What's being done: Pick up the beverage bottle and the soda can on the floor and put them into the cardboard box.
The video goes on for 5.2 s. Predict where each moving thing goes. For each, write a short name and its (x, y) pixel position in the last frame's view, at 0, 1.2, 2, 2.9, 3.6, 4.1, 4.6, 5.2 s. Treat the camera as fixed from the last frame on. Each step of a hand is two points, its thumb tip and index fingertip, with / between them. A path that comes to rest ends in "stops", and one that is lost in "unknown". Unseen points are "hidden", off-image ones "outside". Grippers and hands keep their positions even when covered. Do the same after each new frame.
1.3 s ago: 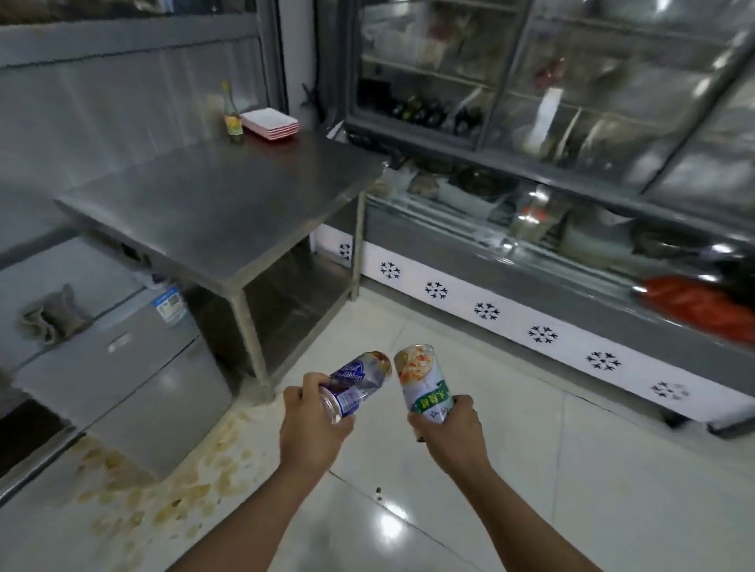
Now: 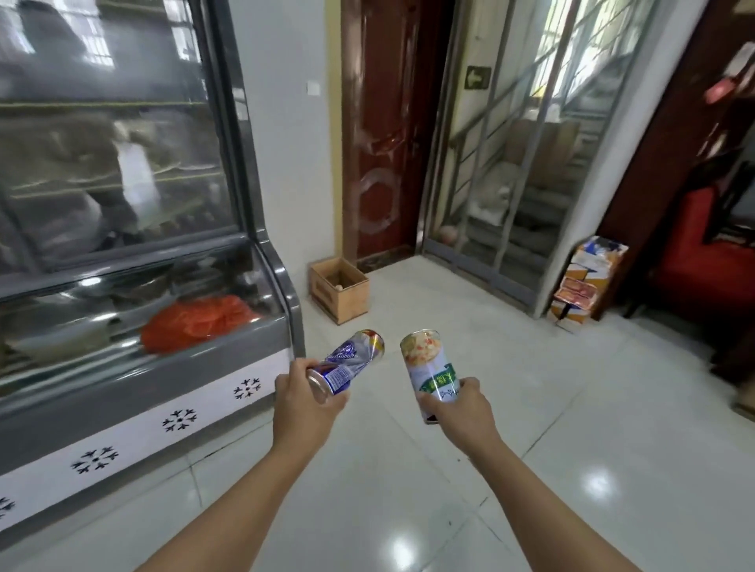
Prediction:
dented blue and silver soda can: (347, 363) (500, 201) (474, 166) (413, 159) (378, 174) (355, 202) (344, 245) (339, 287)
white and green porridge can: (431, 373) (537, 205) (499, 167) (424, 157) (373, 175) (349, 204) (336, 244) (333, 286)
left hand: (347, 389)/(321, 364) (500, 212)/(489, 198) (476, 173)/(465, 165) (418, 164)/(408, 160) (385, 177)/(379, 178) (362, 203)/(358, 205) (349, 242)/(350, 247) (344, 284)/(345, 290)
right hand: (420, 397)/(448, 392) (532, 212)/(546, 212) (498, 172)/(504, 171) (427, 161)/(428, 162) (379, 177)/(375, 177) (355, 204)/(351, 205) (343, 244)/(338, 244) (338, 286)/(333, 285)

